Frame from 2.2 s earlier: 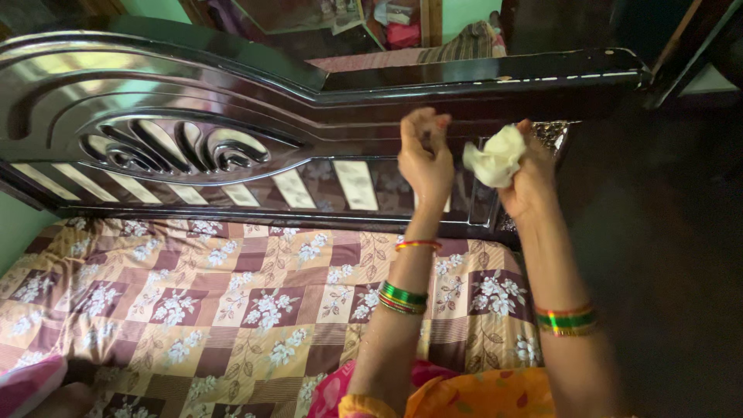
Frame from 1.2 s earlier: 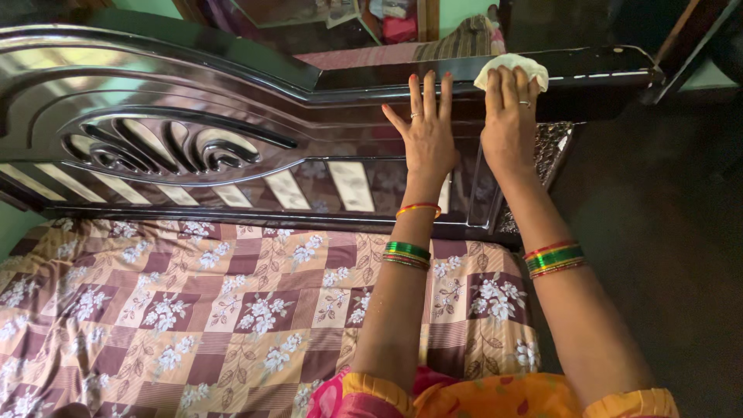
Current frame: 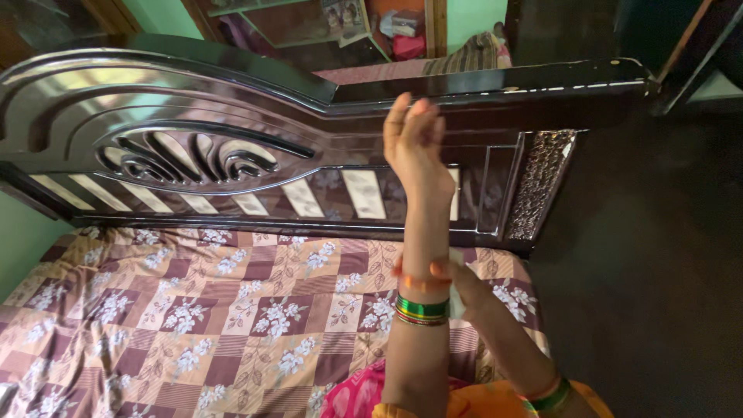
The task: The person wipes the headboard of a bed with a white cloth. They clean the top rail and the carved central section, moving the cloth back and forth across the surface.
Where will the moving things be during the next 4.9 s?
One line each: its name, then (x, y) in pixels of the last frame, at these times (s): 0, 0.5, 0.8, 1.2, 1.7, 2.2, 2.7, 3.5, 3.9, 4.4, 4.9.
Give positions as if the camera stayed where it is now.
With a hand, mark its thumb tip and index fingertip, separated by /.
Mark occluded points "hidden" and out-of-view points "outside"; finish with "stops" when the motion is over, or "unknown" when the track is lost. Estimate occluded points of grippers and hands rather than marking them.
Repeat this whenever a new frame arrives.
white cloth: (456, 284) (465, 262) (546, 63) (448, 77) (624, 62) (474, 89) (504, 87) (462, 121) (585, 111) (457, 117) (513, 58)
left hand: (423, 115)/(405, 98) (429, 101)/(426, 75) (423, 118)/(424, 72) (422, 120)/(421, 81) (419, 127)/(422, 82) (417, 129)/(424, 83) (418, 139)/(424, 83) (427, 124)/(423, 82) (413, 132)/(418, 78) (417, 123)/(419, 80) (337, 123)/(330, 78)
right hand: (432, 281)/(410, 277) (437, 268)/(445, 235) (563, 79)/(563, 62) (440, 96)/(444, 85) (627, 76)/(633, 77) (482, 123)/(475, 97) (492, 130)/(502, 95) (445, 156)/(453, 128) (544, 137)/(569, 118) (443, 142)/(447, 119) (493, 70)/(513, 57)

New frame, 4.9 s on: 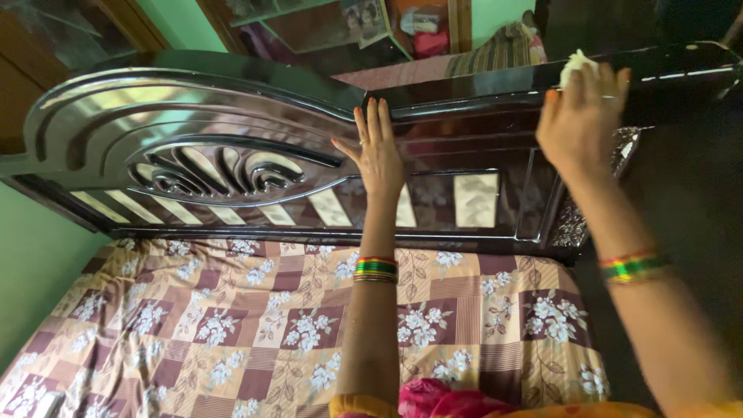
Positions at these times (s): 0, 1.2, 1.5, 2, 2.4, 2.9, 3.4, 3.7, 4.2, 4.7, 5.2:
white cloth: (577, 69) (435, 103) (550, 93) (396, 103) (496, 96) (457, 73) (391, 86) (442, 88) (457, 84) (622, 63) (535, 182)
left hand: (385, 141)/(379, 97) (382, 148)/(382, 103) (390, 152)/(385, 104) (385, 147)/(378, 105) (379, 151)/(381, 103) (379, 155)/(380, 103) (380, 151)/(378, 104) (374, 153)/(374, 107) (379, 149)/(373, 108) (373, 154)/(369, 104) (524, 195)/(507, 178)
right hand: (555, 82)/(577, 68) (436, 127)/(434, 113) (554, 110)/(547, 105) (397, 136)/(391, 114) (490, 115)/(486, 111) (457, 86)/(451, 81) (383, 104)/(385, 95) (443, 107)/(446, 101) (452, 111)/(454, 101) (630, 91)/(625, 87) (549, 172)/(550, 169)

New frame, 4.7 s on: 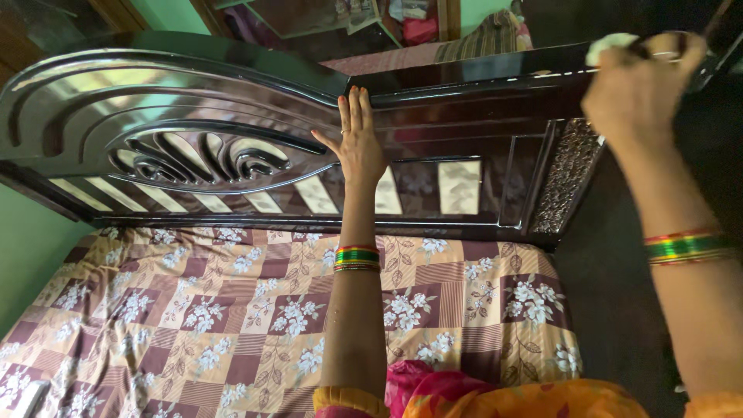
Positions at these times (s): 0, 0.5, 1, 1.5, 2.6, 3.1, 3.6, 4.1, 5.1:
white cloth: (611, 48) (524, 167) (517, 196) (540, 157) (599, 127) (554, 127) (602, 134) (699, 144) (520, 116)
left hand: (365, 140)/(360, 89) (513, 181)/(497, 164) (499, 180)/(508, 180) (498, 163)/(499, 161) (440, 132)/(442, 90) (439, 134)/(442, 89) (444, 133)/(445, 91) (466, 133)/(417, 97) (476, 158)/(454, 140)
right hand: (618, 77)/(614, 73) (537, 158)/(539, 154) (543, 176)/(548, 164) (566, 165)/(562, 149) (522, 144)/(569, 120) (503, 158)/(539, 123) (532, 138)/(561, 132) (661, 150)/(684, 132) (503, 142)/(516, 115)

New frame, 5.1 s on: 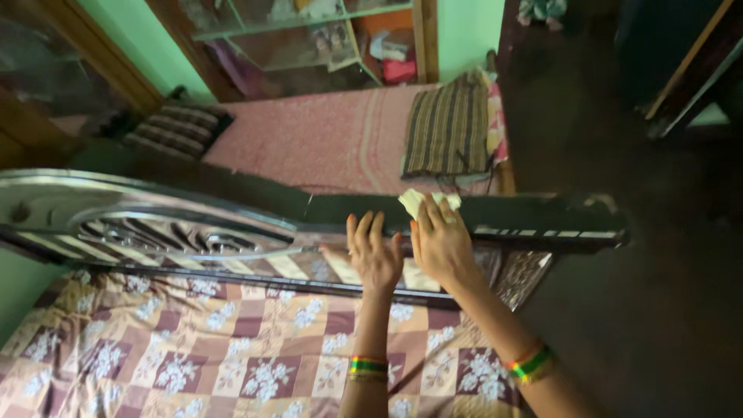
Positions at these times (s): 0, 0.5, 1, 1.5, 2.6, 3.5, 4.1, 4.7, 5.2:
white cloth: (427, 202) (402, 168) (298, 206) (388, 197) (313, 216) (374, 237) (307, 236) (433, 253) (398, 288)
left hand: (397, 232)/(378, 215) (354, 208)/(354, 170) (285, 220)/(275, 189) (313, 228)/(264, 201) (288, 223)/(254, 201) (305, 231)/(258, 203) (296, 226)/(252, 202) (303, 236)/(257, 205) (354, 303)/(363, 293)
right hand: (414, 223)/(424, 201) (398, 186)/(396, 183) (303, 222)/(290, 201) (358, 218)/(372, 192) (320, 245)/(310, 219) (370, 256)/(366, 236) (305, 248)/(302, 237) (441, 257)/(431, 252) (401, 282)/(399, 273)

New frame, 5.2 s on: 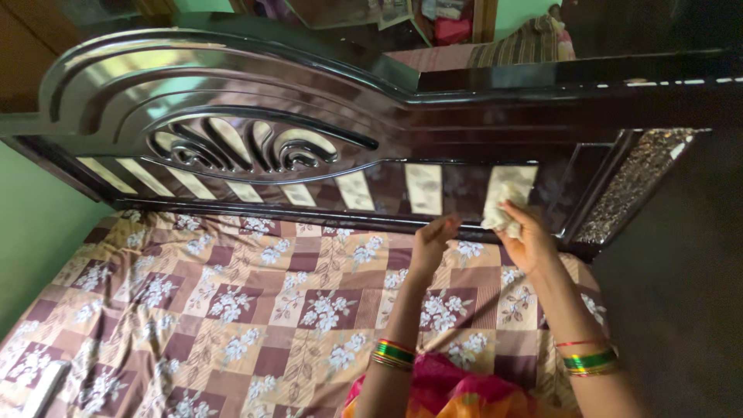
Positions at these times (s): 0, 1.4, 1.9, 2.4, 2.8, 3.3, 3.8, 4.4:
white cloth: (503, 209) (440, 80) (447, 73) (468, 78) (380, 80) (286, 29) (388, 83) (419, 105)
left hand: (450, 224)/(454, 218) (398, 102)/(403, 61) (396, 107)/(398, 64) (394, 131)/(356, 91) (395, 158)/(356, 116) (387, 145)/(365, 113) (387, 150)/(363, 112) (383, 153)/(356, 114)
right hand: (509, 202)/(502, 196) (429, 111)/(434, 81) (434, 116)/(436, 81) (467, 102)/(459, 83) (392, 117)/(381, 89) (312, 87)/(292, 43) (389, 128)/(386, 91) (427, 133)/(414, 108)

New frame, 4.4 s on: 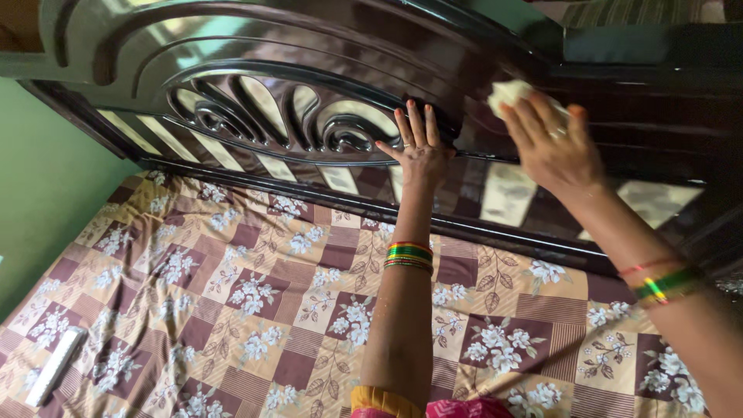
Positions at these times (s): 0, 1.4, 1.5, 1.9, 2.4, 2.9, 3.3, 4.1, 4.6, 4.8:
white cloth: (513, 98) (501, 139) (541, 144) outside (739, 244) (650, 282) outside (730, 181) (468, 159) (514, 166)
left hand: (455, 151)/(427, 105) (447, 161)/(412, 116) (445, 160)/(412, 117) (444, 161)/(408, 118) (449, 163)/(414, 121) (449, 160)/(414, 117) (451, 159)/(416, 116) (447, 160)/(413, 117) stops
right hand: (519, 133)/(506, 102) (475, 174)/(494, 137) (512, 179)/(531, 143) (706, 202)/outside (671, 244)/(737, 243) (618, 266)/(658, 278) (724, 234)/outside (635, 186)/(694, 170) (463, 193)/(457, 165) (516, 194)/(504, 174)

